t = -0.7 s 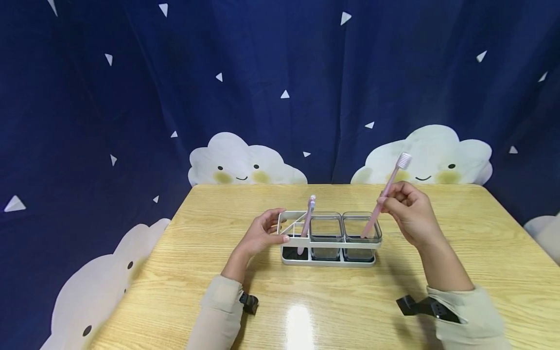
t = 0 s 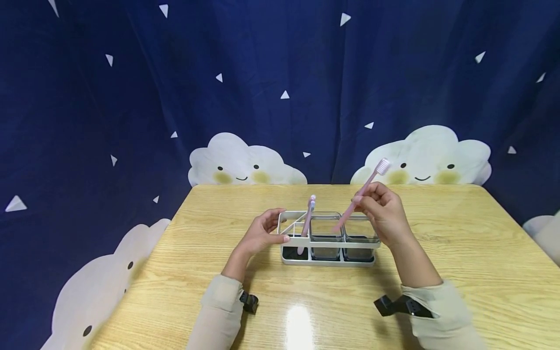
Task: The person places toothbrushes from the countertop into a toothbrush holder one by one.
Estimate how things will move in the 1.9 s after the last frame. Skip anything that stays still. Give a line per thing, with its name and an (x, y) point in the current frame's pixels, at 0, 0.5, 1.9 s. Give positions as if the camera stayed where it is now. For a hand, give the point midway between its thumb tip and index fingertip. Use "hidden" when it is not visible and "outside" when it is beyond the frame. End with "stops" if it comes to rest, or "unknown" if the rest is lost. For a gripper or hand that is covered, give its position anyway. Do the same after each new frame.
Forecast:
pink toothbrush: (360, 196) (346, 198) (310, 218)
right hand: (360, 197) (345, 197) (314, 216)

